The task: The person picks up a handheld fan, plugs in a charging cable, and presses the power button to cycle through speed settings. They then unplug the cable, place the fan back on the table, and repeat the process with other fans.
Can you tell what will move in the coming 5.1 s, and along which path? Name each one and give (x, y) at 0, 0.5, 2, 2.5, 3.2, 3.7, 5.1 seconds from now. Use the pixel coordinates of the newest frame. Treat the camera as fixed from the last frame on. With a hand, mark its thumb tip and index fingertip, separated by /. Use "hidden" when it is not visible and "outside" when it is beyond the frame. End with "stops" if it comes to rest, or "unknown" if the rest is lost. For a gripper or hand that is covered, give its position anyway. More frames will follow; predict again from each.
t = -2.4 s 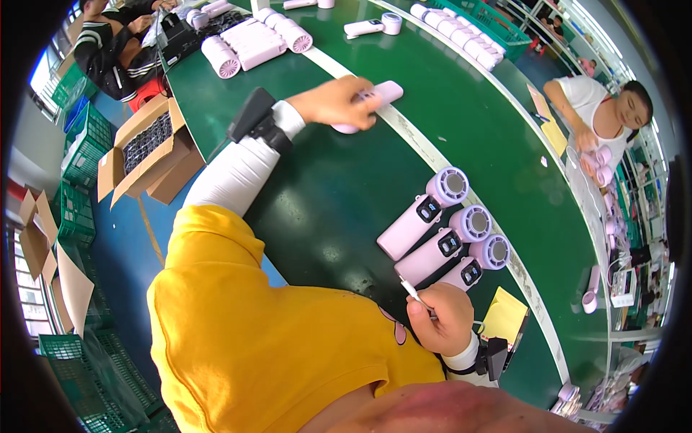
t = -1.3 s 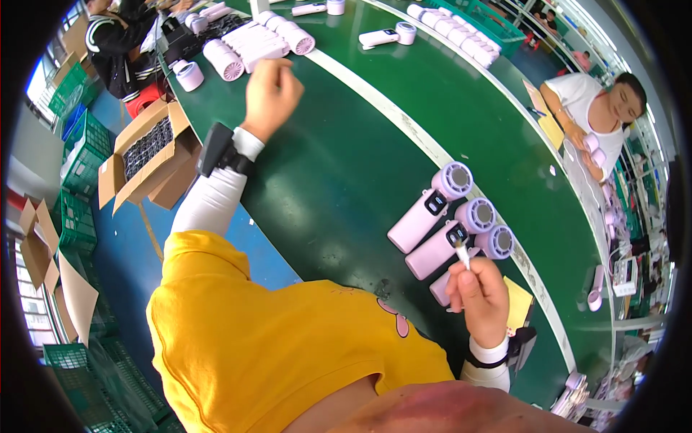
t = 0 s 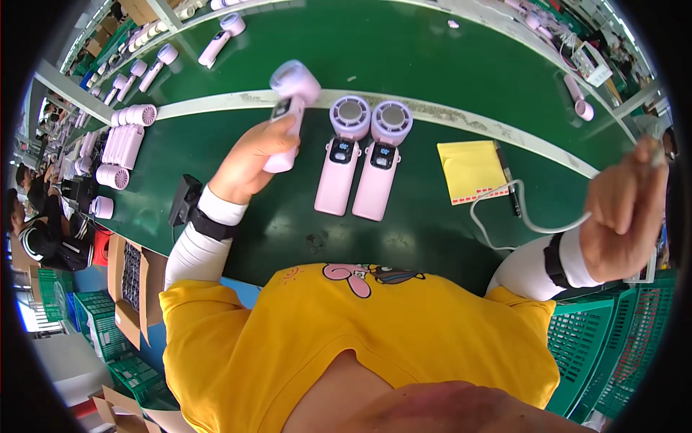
lilac handheld fan: (288, 114) (463, 130) (128, 365) (102, 311) (367, 118) (405, 126) (397, 85)
white charging cable: (524, 216) (591, 41) (534, 138) (531, 151) (430, 182) (474, 185) (455, 190)
left hand: (298, 139)/(298, 127) (433, 195)/(429, 140) (149, 404)/(100, 288) (169, 419)/(90, 329) (334, 142)/(405, 106) (361, 164)/(419, 83) (403, 162)/(385, 31)

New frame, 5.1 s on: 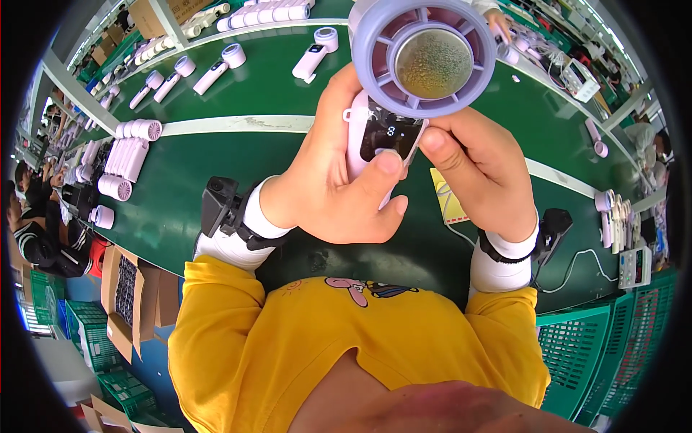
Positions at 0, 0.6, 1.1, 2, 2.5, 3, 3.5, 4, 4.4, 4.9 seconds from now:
lilac handheld fan: (398, 114) (135, 342) (259, 28) (326, 66) stops
lilac handheld fan: (355, 179) (355, 179) (355, 179) (346, 162) (436, 138) (413, 178) (462, 171) outside (346, 110) (395, 161)
white charging cable: (446, 200) (500, 188) (513, 204) (515, 207) (481, 194) (449, 237) (481, 175) (501, 184) (477, 211) (428, 212)
left hand: (402, 178)/(389, 68) (159, 319)/(97, 230) (267, 44)/(258, 36) (323, 200)/(315, 171) (409, 193)/(391, 138) (407, 196)/(412, 153) (315, 172)/(385, 144) (123, 352)/(104, 226) (324, 181)/(312, 94) (361, 194)/(408, 128)
right hand: (426, 137)/(424, 140) (517, 122)/(500, 122) (592, 152)/(563, 136) (634, 158)/(608, 128) (550, 126)/(498, 49) (463, 91)/(408, 95) (537, 99)/(482, 70) (530, 109)/(500, 86) (499, 137)/(474, 133) (438, 228)/(442, 216)

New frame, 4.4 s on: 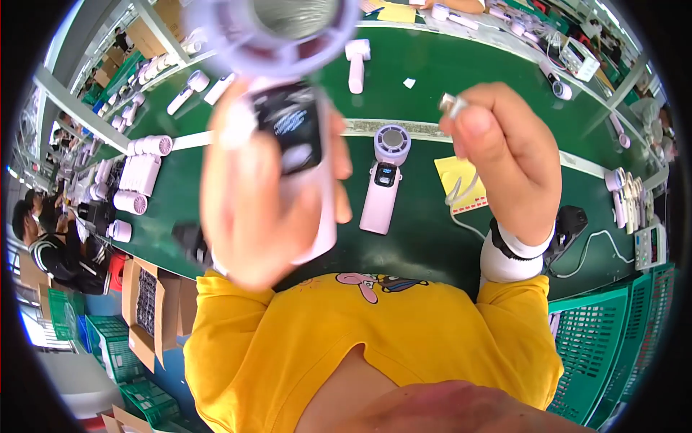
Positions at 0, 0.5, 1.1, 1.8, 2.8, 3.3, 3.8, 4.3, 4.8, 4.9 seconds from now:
lilac handheld fan: (283, 114) (369, 152) (364, 127) (97, 259) (314, 60) stops
lilac handheld fan: (384, 179) (384, 179) (384, 179) (384, 179) (384, 179) (413, 152) (402, 154) (400, 137) (412, 139) (415, 146)
white charging cable: (460, 193) (410, 198) (399, 135) (499, 176) (532, 176) (523, 179) (501, 73) (509, 112) (455, 185) (455, 188)
left hand: (297, 175)/(288, 101) (343, 186)/(384, 120) (357, 177)/(357, 84) (150, 314)/(87, 311) (389, 149)/(376, 136) (385, 199)/(370, 182) (396, 189)/(381, 149) (403, 190)/(413, 128) (410, 189)/(398, 128) (408, 188)/(399, 128)
right hand: (470, 117)/(450, 117) (417, 212)/(427, 201) (394, 150)/(399, 158) (578, 101)/(546, 87) unknown

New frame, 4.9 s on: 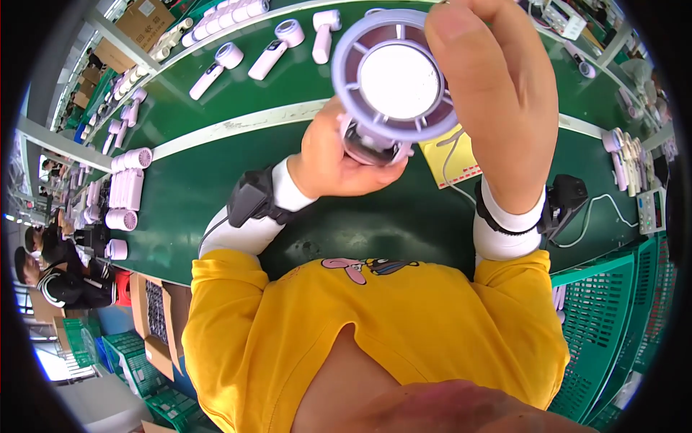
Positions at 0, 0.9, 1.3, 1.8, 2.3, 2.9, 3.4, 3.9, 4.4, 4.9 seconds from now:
lilac handheld fan: (386, 108) (393, 102) (200, 186) (150, 230) (338, 103) (336, 76) (338, 64) (113, 334) (325, 44) (395, 32)
white charging cable: (448, 157) (459, 46) (484, 129) (396, 63) (395, 81) (385, 94) (412, 160) (483, 136) (542, 145) (529, 138)
left hand: (399, 161)/(382, 98) (407, 158)/(412, 128) (221, 264)/(266, 145) (190, 380)/(123, 275) (289, 93)/(356, 79) (336, 118)/(349, 52) (346, 128)/(329, 36) (156, 357)/(87, 305) (330, 50)/(332, 38) (344, 29)/(338, 25)
right hand: (422, 13)/(439, 17) (417, 45)/(442, 14) (477, 19)/(458, 10) (396, 83)/(402, 78) (420, 85)/(414, 102) (386, 110)/(408, 129) (371, 96)/(378, 111) (564, 31)/(527, 24) unknown

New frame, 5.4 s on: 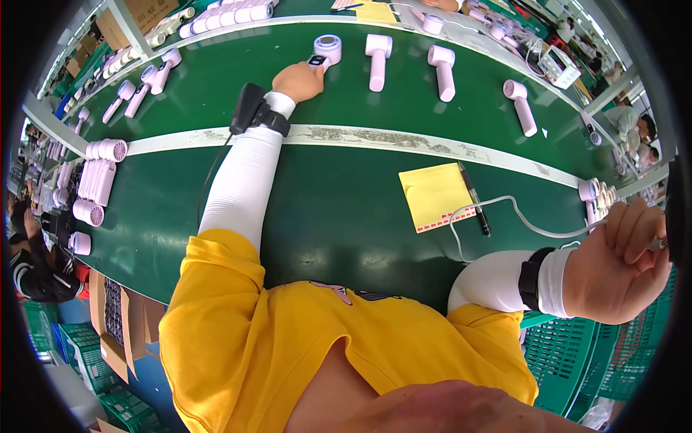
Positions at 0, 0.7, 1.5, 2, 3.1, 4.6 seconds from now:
lilac handheld fan: (319, 58) (310, 97) (216, 77) (216, 59) (239, 74) (364, 213)
lilac handheld fan: (164, 70) (164, 70) (164, 70) (182, 67) (202, 76) (293, 204)
white charging cable: (517, 208) (525, 214) (479, 190) (484, 191) (486, 203) (434, 200)
left hand: (320, 73)/(305, 75) (290, 101)/(314, 85) (224, 83)/(211, 86) (208, 66)/(197, 75) (234, 80)/(224, 85) (267, 220)/(274, 190)
right hand: (665, 250)/(655, 240) (660, 268)/(650, 269) (640, 188)/(617, 159) (653, 182)/(630, 165) (569, 149)/(560, 171) (363, 196)/(349, 206)

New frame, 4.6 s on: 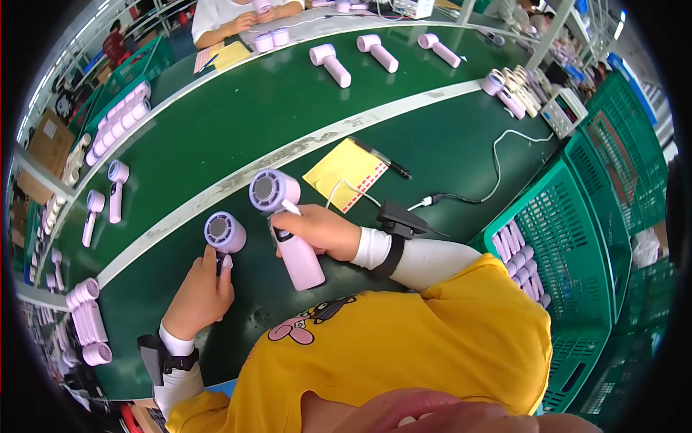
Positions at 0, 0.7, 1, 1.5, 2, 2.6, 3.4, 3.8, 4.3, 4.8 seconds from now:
lilac handheld fan: (287, 227) (259, 142) (259, 122) (248, 145) (247, 154) (238, 155) (222, 162) (214, 165) (200, 172) (188, 176)
lilac handheld fan: (223, 251) (178, 181) (153, 189) (139, 215) (132, 228) (132, 227) (115, 246) (100, 261) (111, 242) (100, 255)
white charging cable: (341, 184) (310, 206) (306, 229) (280, 134) (285, 143) (271, 146) (247, 150) (234, 152) (221, 156) (209, 166)
left hand: (227, 274)/(220, 248) (205, 198)/(204, 145) (215, 202)/(186, 139) (220, 223)/(178, 156) (219, 229)/(172, 158) (211, 227)/(172, 160) (197, 240)/(162, 178) (194, 249)/(169, 207) (185, 242)/(144, 173) (173, 252)/(132, 189)
right hand: (280, 214)/(278, 228) (269, 163)/(240, 144) (255, 151)/(232, 111) (245, 179)/(214, 142) (245, 188)/(209, 148) (236, 187)/(205, 150) unknown

